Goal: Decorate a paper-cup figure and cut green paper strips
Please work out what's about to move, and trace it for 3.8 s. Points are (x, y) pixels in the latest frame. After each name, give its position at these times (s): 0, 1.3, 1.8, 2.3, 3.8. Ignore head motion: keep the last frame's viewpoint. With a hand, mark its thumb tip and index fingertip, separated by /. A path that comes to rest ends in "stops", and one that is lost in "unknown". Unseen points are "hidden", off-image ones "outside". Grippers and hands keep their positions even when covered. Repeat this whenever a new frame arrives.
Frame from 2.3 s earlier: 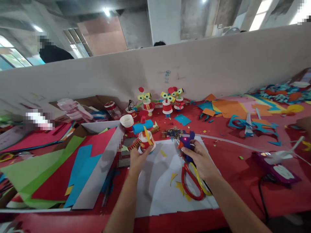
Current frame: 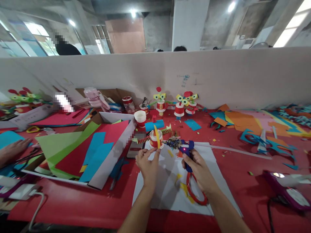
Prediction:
blue hot glue gun: (185, 148) hidden (180, 151) (193, 150) (211, 152)
left hand: (158, 149)/(156, 148) (155, 151)/(154, 152) (155, 151)/(155, 152) (156, 151)/(155, 151) (154, 151)/(147, 145)

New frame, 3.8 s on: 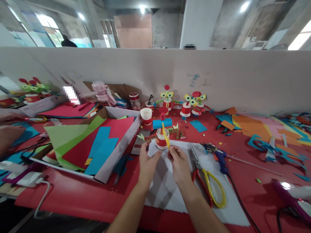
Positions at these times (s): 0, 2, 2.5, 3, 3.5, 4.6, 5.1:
right hand: (169, 147)/(169, 149) (174, 147)/(175, 142) (185, 128)/(174, 131) (189, 119)/(180, 123) (176, 139)/(173, 136) (173, 142)/(171, 137) (173, 144)/(171, 137)

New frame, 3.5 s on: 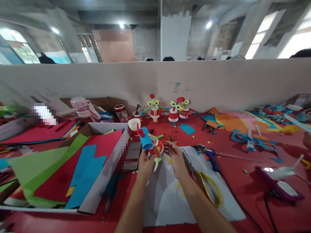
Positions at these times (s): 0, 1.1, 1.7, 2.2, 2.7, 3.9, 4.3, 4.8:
paper-cup figure with blue head: (152, 144) (155, 144) (157, 142) (161, 139) stops
right hand: (167, 146)/(164, 143) (165, 150)/(162, 144) (165, 151)/(162, 144) (156, 150)/(157, 143) stops

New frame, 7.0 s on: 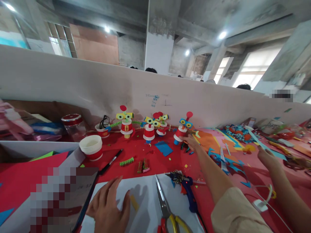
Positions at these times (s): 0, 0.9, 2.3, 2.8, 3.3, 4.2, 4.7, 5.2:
paper-cup figure with blue head: (183, 130) (181, 132) (180, 131) (179, 130) (176, 129) (177, 129) stops
left hand: (124, 192)/(120, 179) (125, 192)/(121, 178) (123, 192)/(123, 179) (124, 192)/(124, 179) stops
right hand: (180, 131)/(179, 129) (178, 134)/(177, 132) (177, 133)/(177, 132) (176, 132)/(176, 130) (174, 131)/(174, 130) (173, 133)/(173, 131) unknown

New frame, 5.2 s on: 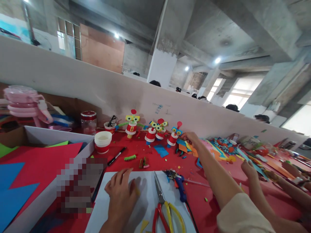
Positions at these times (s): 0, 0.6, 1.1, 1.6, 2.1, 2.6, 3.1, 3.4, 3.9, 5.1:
blue hot glue gun: (178, 181) (178, 181) (178, 181) (178, 181) (178, 181) (178, 181) (176, 181) (179, 170) (181, 172) (181, 172)
red and yellow scissors: (163, 204) (163, 204) (163, 204) (163, 204) (163, 204) (163, 204) (163, 204) (163, 204) (161, 203) (167, 198)
left hand: (130, 181)/(132, 170) (128, 183)/(131, 170) outside/(90, 216) (104, 191)/(94, 186) outside/(123, 227) outside outside outside (133, 208)/(132, 192) outside
right hand: (180, 131)/(181, 130) (175, 156)/(170, 146) outside/(163, 220) outside/(163, 223) outside/(162, 223) (168, 225)/(164, 208) (178, 189)/(181, 183) (179, 175)/(181, 171) (166, 227)/(164, 204) (172, 221)/(172, 196)

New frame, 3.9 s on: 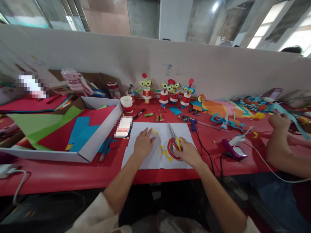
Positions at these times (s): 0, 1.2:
left hand: (153, 139)/(152, 132) (134, 173)/(142, 170)
right hand: (177, 150)/(176, 140) (180, 147)/(183, 136)

